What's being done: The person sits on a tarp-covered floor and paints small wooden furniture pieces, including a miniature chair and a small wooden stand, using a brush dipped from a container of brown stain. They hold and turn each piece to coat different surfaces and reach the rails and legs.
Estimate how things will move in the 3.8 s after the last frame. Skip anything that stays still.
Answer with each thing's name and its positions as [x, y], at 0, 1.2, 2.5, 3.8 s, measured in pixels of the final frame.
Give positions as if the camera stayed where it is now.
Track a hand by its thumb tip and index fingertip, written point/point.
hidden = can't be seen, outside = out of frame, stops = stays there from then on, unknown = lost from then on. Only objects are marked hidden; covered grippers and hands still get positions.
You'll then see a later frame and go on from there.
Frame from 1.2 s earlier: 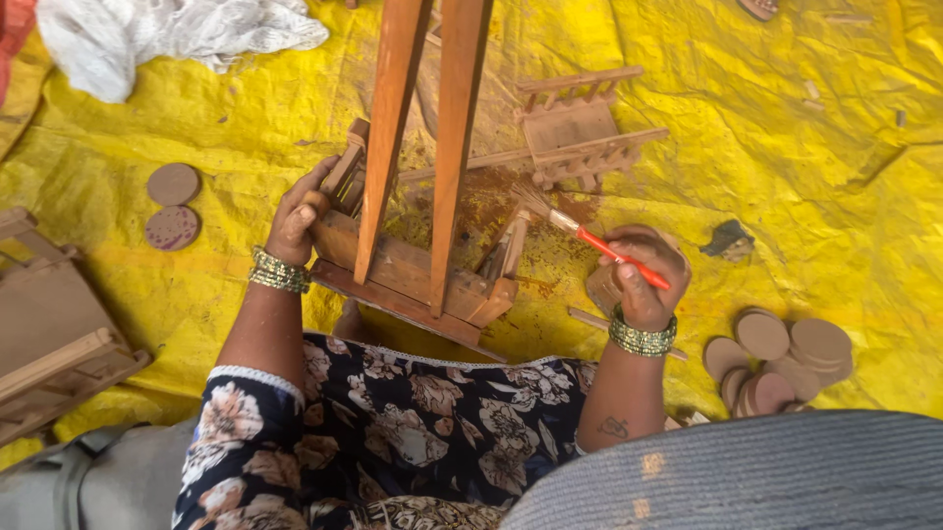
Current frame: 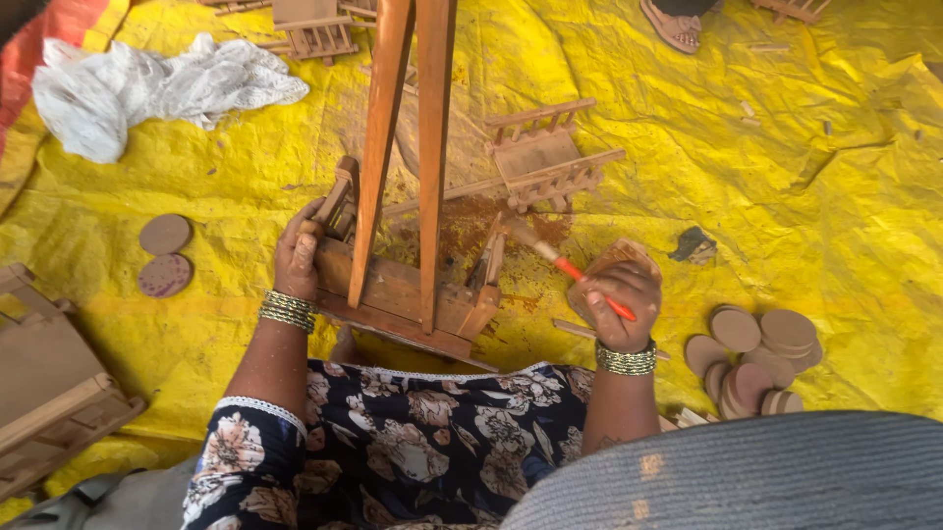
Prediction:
orange-handled paintbrush: [569, 269] [580, 260] [655, 290] [624, 291]
right hand: [579, 289]/[578, 282] [596, 275]/[593, 269] [650, 283]/[653, 285] [640, 286]/[631, 286]

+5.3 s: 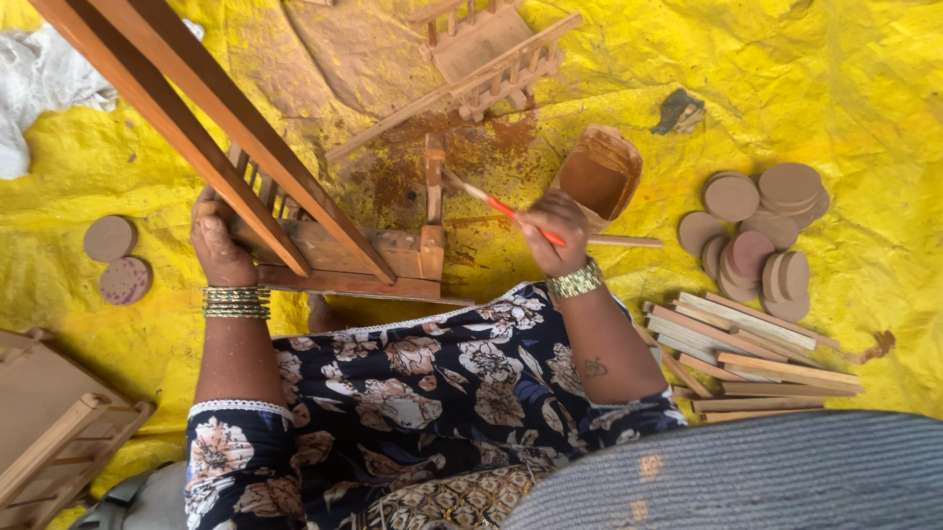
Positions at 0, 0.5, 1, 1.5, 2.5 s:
orange-handled paintbrush: [501, 208] [519, 212] [506, 228] [502, 228] [495, 212]

